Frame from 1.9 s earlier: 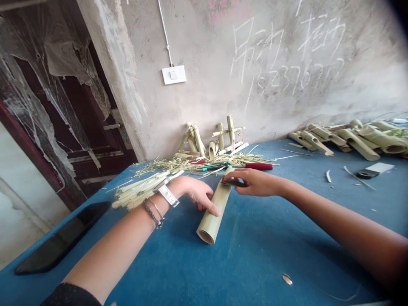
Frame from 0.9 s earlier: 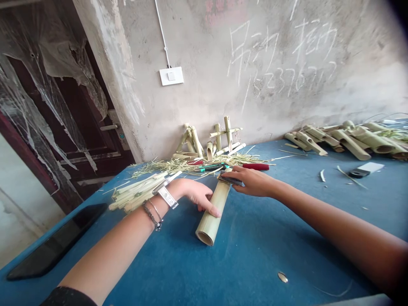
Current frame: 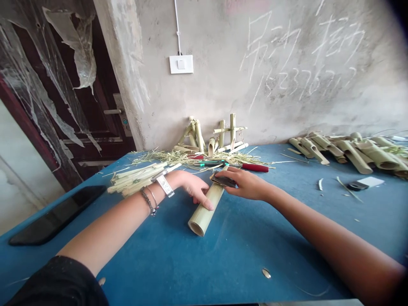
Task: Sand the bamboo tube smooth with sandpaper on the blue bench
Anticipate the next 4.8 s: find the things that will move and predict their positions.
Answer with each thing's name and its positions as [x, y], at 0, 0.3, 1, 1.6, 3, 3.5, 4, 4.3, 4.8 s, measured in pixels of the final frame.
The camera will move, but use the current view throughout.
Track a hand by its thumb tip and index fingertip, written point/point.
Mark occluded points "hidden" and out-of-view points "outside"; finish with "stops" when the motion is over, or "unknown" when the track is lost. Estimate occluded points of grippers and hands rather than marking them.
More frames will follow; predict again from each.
pale green bamboo tube: [208, 203] [208, 204] [209, 205] [213, 205] [202, 199] stops
folded dark sandpaper: [224, 181] [224, 182] [229, 180] [230, 181] [211, 206] [212, 190] [209, 209] [211, 192] [208, 210]
left hand: [215, 213]/[205, 205] [214, 212]/[206, 205] [217, 216]/[206, 209] [220, 215]/[210, 208] [196, 224]/[184, 219] [196, 223]/[185, 221] [196, 225]/[182, 224] [195, 223]/[182, 223] [194, 221]/[181, 221]
right hand: [226, 188]/[214, 177] [227, 188]/[214, 176] [232, 187]/[218, 176] [234, 186]/[221, 174] [218, 206]/[201, 201] [218, 202]/[201, 193] [214, 206]/[201, 200] [218, 199]/[201, 189] [216, 205]/[193, 195]

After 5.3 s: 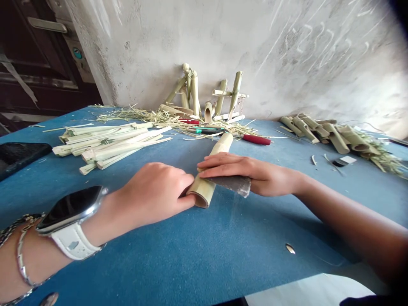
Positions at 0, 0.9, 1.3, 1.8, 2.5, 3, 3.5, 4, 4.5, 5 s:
folded dark sandpaper: [228, 182] [230, 168] [232, 165] [222, 175] [229, 150] [226, 154] stops
left hand: [196, 192]/[179, 197] [195, 192]/[179, 195] [192, 190]/[178, 195] [190, 189]/[177, 193] [189, 185]/[178, 187] stops
right hand: [235, 173]/[203, 170] [229, 168]/[208, 162] [231, 167]/[209, 161] [228, 180]/[204, 163] [233, 159]/[214, 141] [231, 161]/[212, 145] [229, 162]/[211, 146] [229, 162]/[210, 145] stops

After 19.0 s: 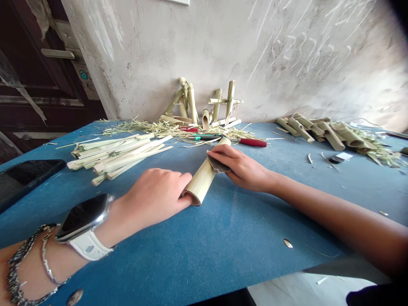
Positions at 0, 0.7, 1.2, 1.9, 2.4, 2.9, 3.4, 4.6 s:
left hand: [190, 192]/[179, 194] [191, 193]/[185, 190] [195, 177]/[197, 176] [195, 177]/[187, 187] [191, 176]/[188, 187] [191, 176]/[188, 185] [191, 175]/[189, 186] [182, 165]/[187, 171]
right hand: [226, 168]/[206, 157] [223, 167]/[203, 164] [220, 176]/[199, 180] [217, 183]/[200, 184] [216, 184]/[198, 186] [217, 184]/[197, 185] [215, 185]/[197, 184] [219, 184]/[196, 189]

